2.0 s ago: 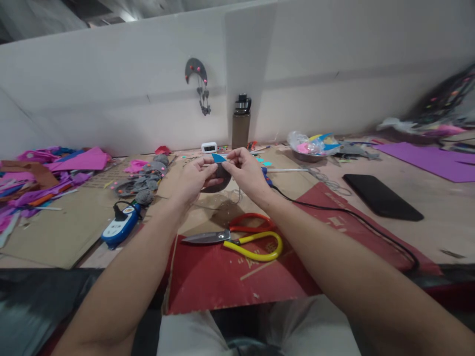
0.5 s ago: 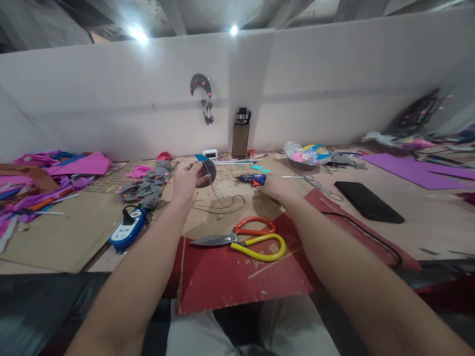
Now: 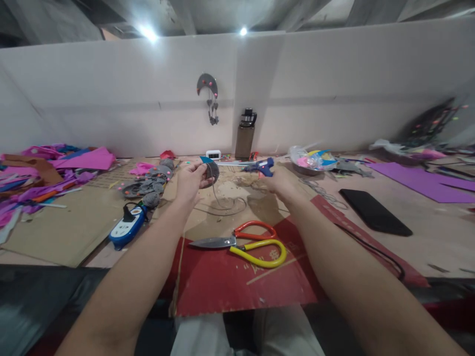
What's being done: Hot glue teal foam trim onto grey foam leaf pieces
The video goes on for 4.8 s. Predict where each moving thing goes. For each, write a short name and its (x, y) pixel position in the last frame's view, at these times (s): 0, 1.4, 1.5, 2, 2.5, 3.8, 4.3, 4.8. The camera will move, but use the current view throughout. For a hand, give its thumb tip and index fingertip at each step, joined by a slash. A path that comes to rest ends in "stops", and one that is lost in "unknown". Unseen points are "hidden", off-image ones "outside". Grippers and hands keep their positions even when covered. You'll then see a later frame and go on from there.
grey foam crescent with teal tip and string: (211, 170) (210, 170) (210, 170) (209, 169) (209, 168) (226, 173) stops
blue hot glue gun: (262, 168) (236, 166) (236, 166) (239, 163) (249, 162) (270, 186) stops
left hand: (208, 164)/(208, 165) (207, 166)/(208, 165) (208, 167)/(208, 165) (207, 165)/(206, 165) (207, 165)/(206, 163) (226, 170)/(226, 167) stops
right hand: (260, 181)/(261, 179) (233, 179)/(230, 168) (233, 179)/(230, 167) (237, 177)/(233, 165) (243, 175)/(246, 170) (232, 169)/(233, 175) (235, 166)/(239, 172) (237, 165)/(240, 172)

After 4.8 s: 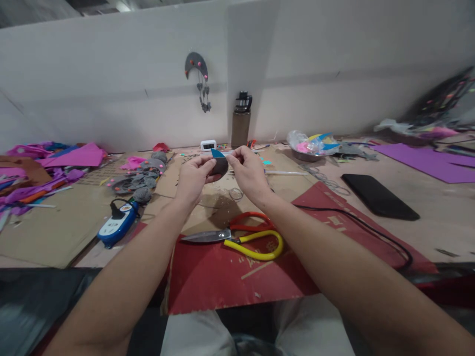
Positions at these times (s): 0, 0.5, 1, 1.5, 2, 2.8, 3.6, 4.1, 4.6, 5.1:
grey foam crescent with teal tip and string: (220, 163) (221, 164) (222, 164) (223, 165) (219, 168) (220, 170) (220, 163) (215, 162) (177, 150) (189, 153)
blue hot glue gun: (264, 174) (264, 174) (264, 174) (264, 174) (264, 174) (264, 174) (264, 174) (264, 174) (264, 174) (250, 173)
left hand: (218, 160)/(218, 158) (220, 160)/(219, 159) (221, 160)/(218, 159) (222, 164)/(224, 161) (222, 162)/(221, 163) (224, 158)/(221, 163) (220, 159)/(219, 156) (214, 154)/(211, 155) (175, 145)/(172, 147) (185, 147)/(183, 148)
right hand: (229, 154)/(232, 161) (227, 154)/(227, 158) (226, 155)/(228, 163) (227, 155)/(229, 162) (222, 158)/(225, 164) (222, 158)/(226, 162) (223, 162)/(226, 162) (221, 164)/(223, 170) unknown

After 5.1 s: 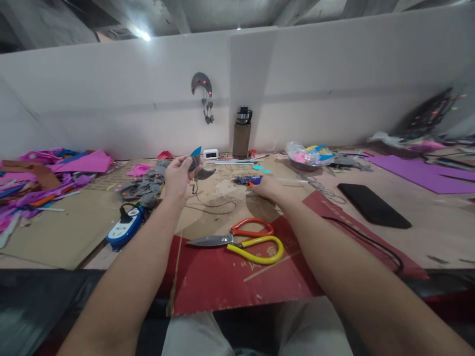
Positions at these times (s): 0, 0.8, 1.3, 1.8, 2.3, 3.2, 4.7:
grey foam crescent with teal tip and string: (195, 162) (199, 166) (201, 168) (201, 166) (201, 165) (205, 163) (221, 169)
blue hot glue gun: (252, 181) (233, 161) (230, 163) (231, 161) (234, 161) (251, 181) (263, 183)
left hand: (191, 157)/(190, 157) (198, 159)/(198, 160) (200, 160)/(200, 160) (200, 159)/(199, 160) (198, 158)/(197, 160) (203, 160)/(203, 160) (218, 163)/(217, 164)
right hand: (251, 189)/(257, 189) (226, 174)/(227, 166) (225, 176)/(226, 171) (226, 176)/(227, 170) (227, 174)/(229, 170) (250, 179)/(257, 180) (230, 163)/(229, 168)

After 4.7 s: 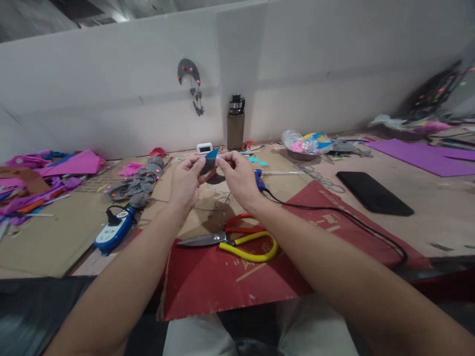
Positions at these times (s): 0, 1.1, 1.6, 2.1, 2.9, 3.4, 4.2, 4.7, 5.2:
grey foam crescent with teal tip and string: (210, 164) (212, 169) (210, 178) (214, 175) (215, 172) (216, 174) (172, 155) (203, 160) (211, 167)
left hand: (206, 158)/(206, 159) (208, 160)/(208, 161) (208, 161)/(206, 167) (218, 171)/(211, 166) (218, 168)/(221, 163) (215, 165)/(217, 166) (160, 145)/(161, 152) (200, 156)/(202, 158) (206, 158)/(204, 160)
right hand: (219, 158)/(219, 162) (220, 158)/(218, 164) (214, 163)/(215, 169) (215, 162)/(216, 167) (216, 163)/(219, 167) (216, 165)/(217, 168) (198, 206)/(196, 216) (211, 174)/(215, 170) (219, 166)/(221, 167)

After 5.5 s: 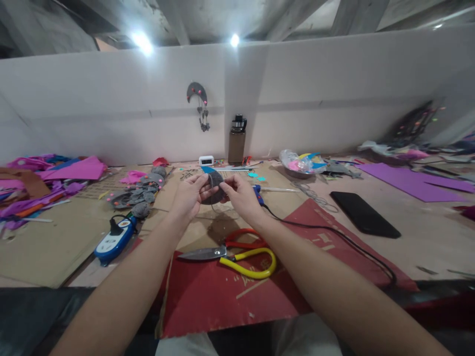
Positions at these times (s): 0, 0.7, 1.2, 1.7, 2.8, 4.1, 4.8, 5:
grey foam crescent with teal tip and string: (215, 183) (203, 179) (202, 180) (203, 182) (204, 181) (199, 177) (206, 177) (209, 177)
blue hot glue gun: (257, 192) (245, 189) (242, 161) (231, 170) (231, 172) (244, 189) (253, 188) (253, 188)
left hand: (209, 174)/(210, 175) (201, 171)/(199, 174) (199, 173)/(198, 174) (203, 174)/(200, 178) (202, 175)/(200, 178) (197, 172)/(197, 175) (206, 175)/(206, 175) (208, 176)/(208, 176)
right hand: (220, 182)/(223, 185) (248, 200)/(251, 199) (240, 181)/(241, 170) (231, 187)/(230, 176) (233, 188)/(231, 180) (249, 190)/(254, 190) (213, 178)/(214, 179) (217, 176)/(217, 177)

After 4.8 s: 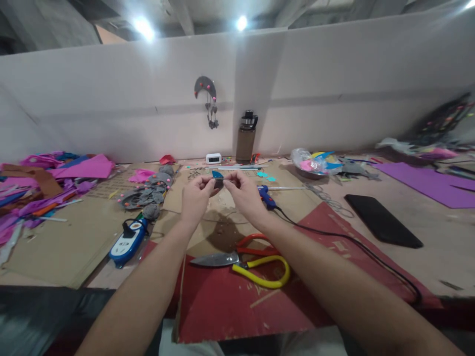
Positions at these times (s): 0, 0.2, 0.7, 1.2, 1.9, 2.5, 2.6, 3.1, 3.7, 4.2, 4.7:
grey foam crescent with teal tip and string: (217, 181) (221, 181) (223, 185) stops

